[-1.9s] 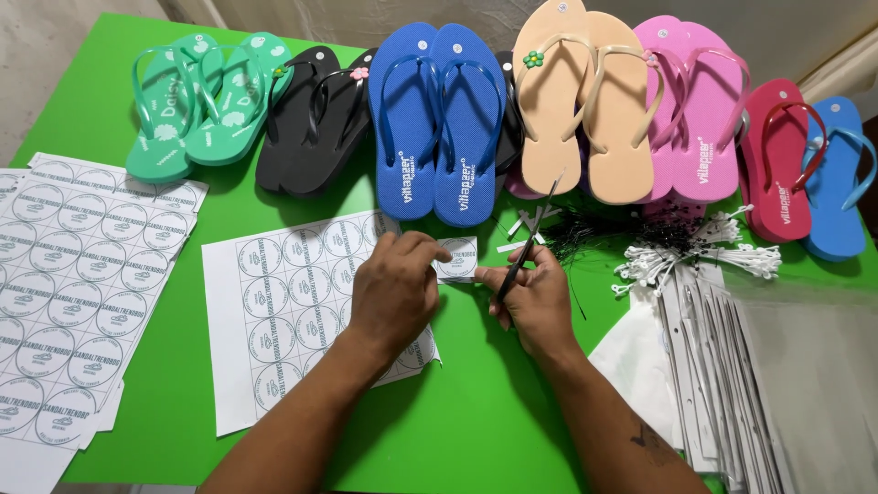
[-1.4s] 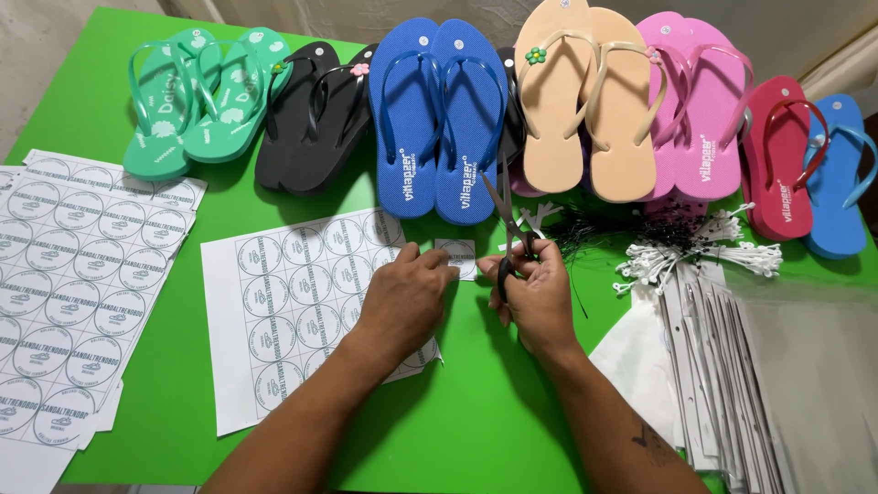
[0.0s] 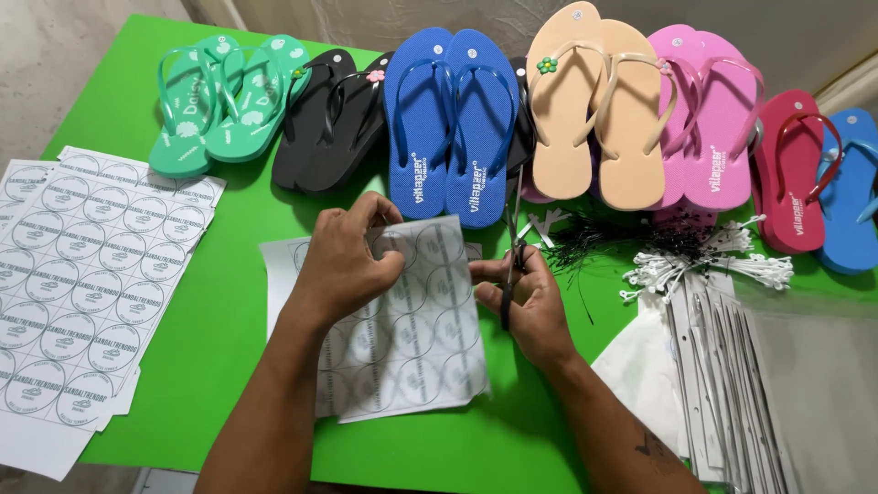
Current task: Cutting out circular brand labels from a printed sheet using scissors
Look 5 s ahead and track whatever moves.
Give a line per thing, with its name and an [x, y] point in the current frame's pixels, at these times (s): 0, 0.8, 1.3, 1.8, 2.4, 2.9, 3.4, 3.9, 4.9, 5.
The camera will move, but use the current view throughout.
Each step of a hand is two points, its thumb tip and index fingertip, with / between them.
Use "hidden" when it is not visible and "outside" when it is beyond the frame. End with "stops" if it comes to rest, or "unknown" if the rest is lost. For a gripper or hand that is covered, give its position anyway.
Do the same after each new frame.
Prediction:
black-handled scissors: [514, 244] [622, 240] [558, 251] [496, 302] [488, 296] [487, 290] stops
printed sheet of circular labels: [381, 318] [489, 184] [388, 159] [365, 151] [381, 162] [391, 164] stops
left hand: [387, 259]/[395, 226] [517, 309]/[477, 331] [440, 229]/[442, 243] [423, 214]/[430, 227] [444, 224]/[456, 237] [453, 230]/[461, 222] [454, 230]/[467, 230] [454, 231]/[465, 231] stops
right hand: [471, 288]/[501, 266] [569, 234]/[601, 242] [521, 263]/[508, 275] [483, 322]/[494, 372] [474, 325]/[486, 363] [473, 322]/[486, 360] stops

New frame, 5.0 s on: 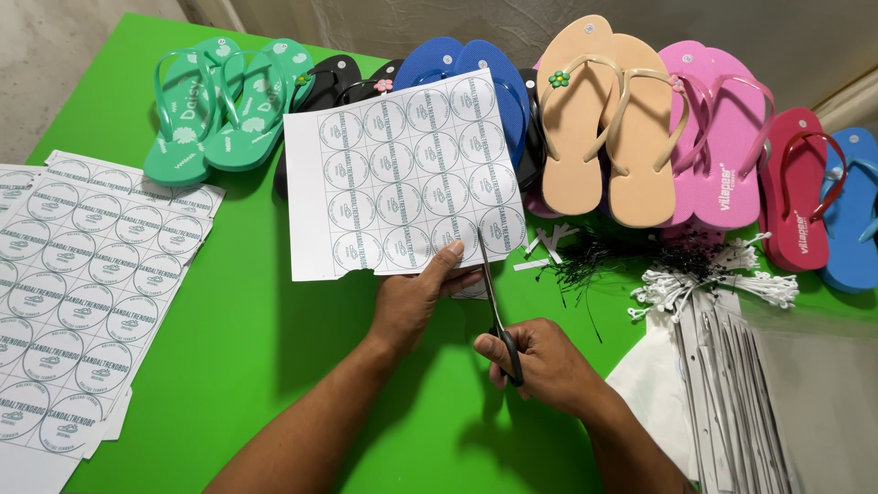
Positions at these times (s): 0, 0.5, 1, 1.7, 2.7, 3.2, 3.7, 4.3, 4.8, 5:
printed sheet of circular labels: [402, 181] [401, 179] [401, 182] [400, 187] [398, 187] [407, 192] [408, 192] [408, 192] [421, 200] [420, 200]
left hand: [463, 248]/[469, 251] [460, 246]/[467, 248] [454, 240]/[457, 232] [461, 249]/[461, 256] [465, 249]/[471, 246] [473, 254]/[477, 262] [473, 255]/[477, 253] [473, 254]/[476, 251] [480, 264]/[489, 277] [481, 264]/[489, 278]

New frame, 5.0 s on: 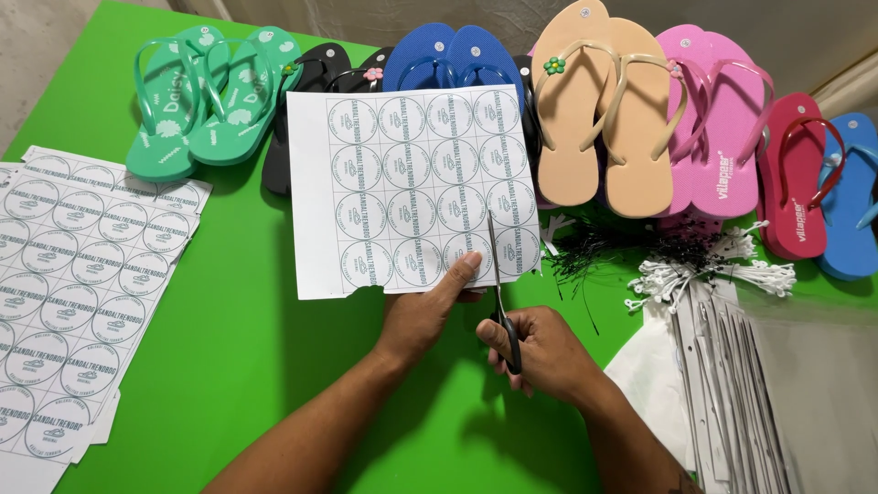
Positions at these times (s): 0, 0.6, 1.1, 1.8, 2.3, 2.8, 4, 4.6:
printed sheet of circular labels: [412, 192] [412, 192] [411, 192] [423, 198] [420, 198] [420, 198] [430, 200] [430, 200]
left hand: [475, 257]/[484, 271] [475, 257]/[482, 274] [475, 257]/[480, 265] [493, 267]/[477, 268] [500, 267]/[477, 266] [496, 266]/[480, 270] [497, 281]/[465, 260] [502, 278]/[468, 262]
right hand: [477, 323]/[496, 362] [476, 323]/[497, 363] [476, 324]/[499, 364] [480, 315]/[498, 359] [480, 313]/[497, 362] [480, 314]/[499, 360] [488, 309]/[503, 359] [488, 309]/[502, 357]

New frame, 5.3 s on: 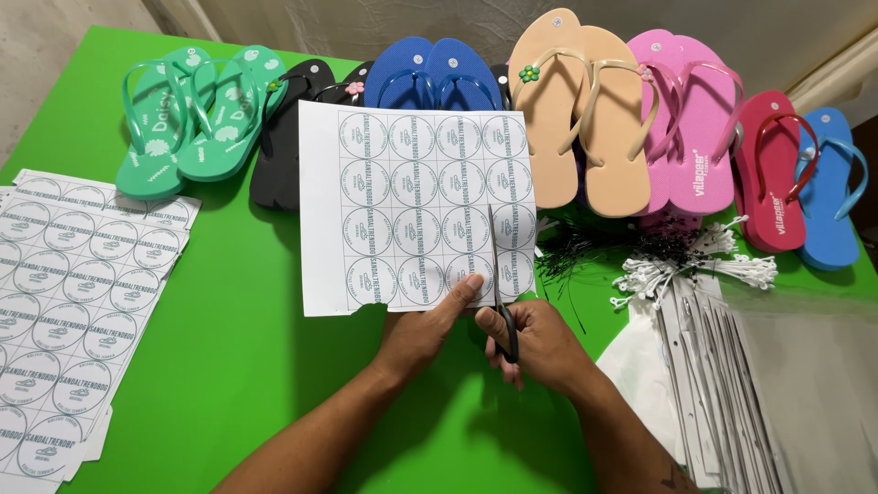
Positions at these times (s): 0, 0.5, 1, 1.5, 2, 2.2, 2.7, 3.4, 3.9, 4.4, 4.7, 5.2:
black-handled scissors: [497, 283] [496, 282] [501, 278] [501, 278] [500, 278] [500, 277] [509, 275] [506, 274] [517, 270] stops
printed sheet of circular labels: [417, 209] [416, 210] [423, 214] [422, 213] [422, 214] [429, 213] [431, 215] [430, 214] [441, 213] stops
left hand: [487, 258]/[475, 266] [487, 279]/[462, 262] [493, 287]/[463, 272] [489, 292]/[461, 271] [483, 288]/[463, 277] [485, 275]/[464, 289] [500, 272]/[474, 279] [499, 269]/[475, 282] [508, 277]/[471, 270] [506, 275]/[467, 259] [506, 266]/[465, 257] [505, 281]/[468, 263]
right hand: [478, 308]/[492, 355] [476, 309]/[493, 357] [482, 306]/[494, 352] [482, 304]/[492, 352] [481, 305]/[494, 352] [479, 303]/[494, 352] [489, 298]/[498, 348] [488, 299]/[496, 349] [499, 294]/[503, 341] stops

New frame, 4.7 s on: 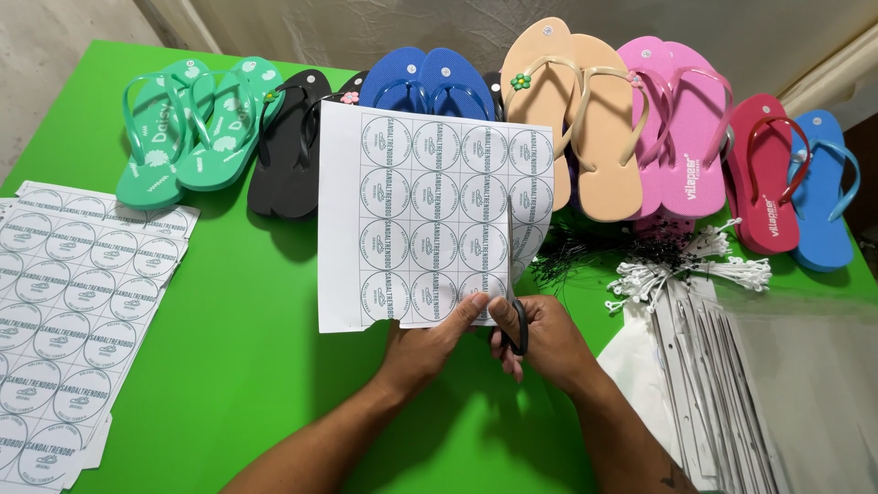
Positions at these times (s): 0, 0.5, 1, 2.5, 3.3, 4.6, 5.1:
black-handled scissors: [510, 273] [510, 274] [521, 269] [528, 266] [526, 265] [489, 296] [473, 307]
printed sheet of circular labels: [435, 218] [434, 220] [444, 221] [451, 223] [451, 224] [435, 247] [403, 280]
left hand: [497, 271]/[459, 262] [498, 285]/[462, 268] [488, 303]/[492, 302] [494, 307]/[500, 316] [493, 306]/[497, 308] [437, 199]/[448, 126] [431, 209]/[386, 211]
right hand: [494, 296]/[500, 344] [492, 296]/[498, 344] [499, 297]/[510, 346] [507, 291]/[519, 345] [503, 289]/[525, 348] [463, 331]/[511, 342] [455, 357]/[501, 365]

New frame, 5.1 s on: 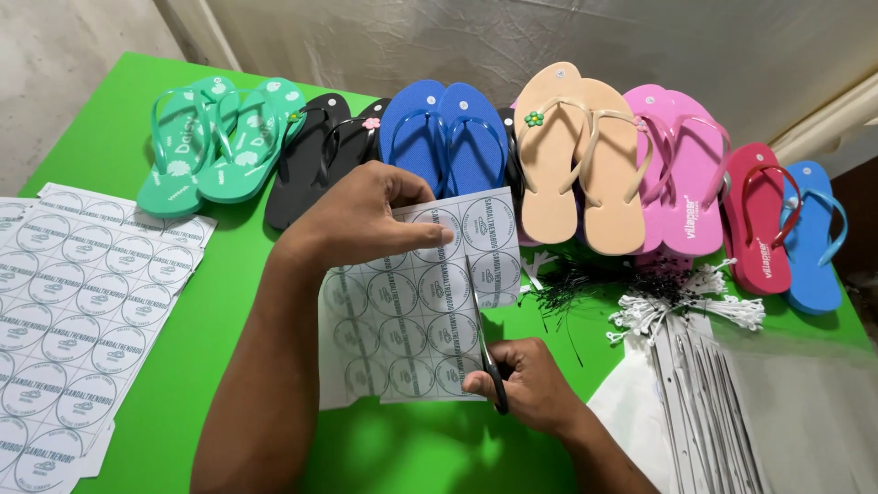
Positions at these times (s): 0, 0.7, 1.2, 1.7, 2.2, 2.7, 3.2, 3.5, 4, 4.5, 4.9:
printed sheet of circular labels: [418, 305] [418, 312] [418, 313] [417, 312] [420, 319] [420, 320] [422, 318] [422, 318] [424, 327] stops
left hand: [450, 238]/[407, 236] [452, 263]/[433, 267] [452, 265]/[435, 268] [453, 266]/[437, 268] [459, 267]/[435, 272] [459, 267]/[440, 273] [460, 267]/[441, 272] [461, 262]/[440, 270] [464, 270]/[448, 279] stops
right hand: [461, 382]/[505, 393] [463, 385]/[493, 401] [462, 383]/[490, 400] [462, 382]/[489, 400] [463, 381]/[488, 398] [463, 379]/[494, 397] stops

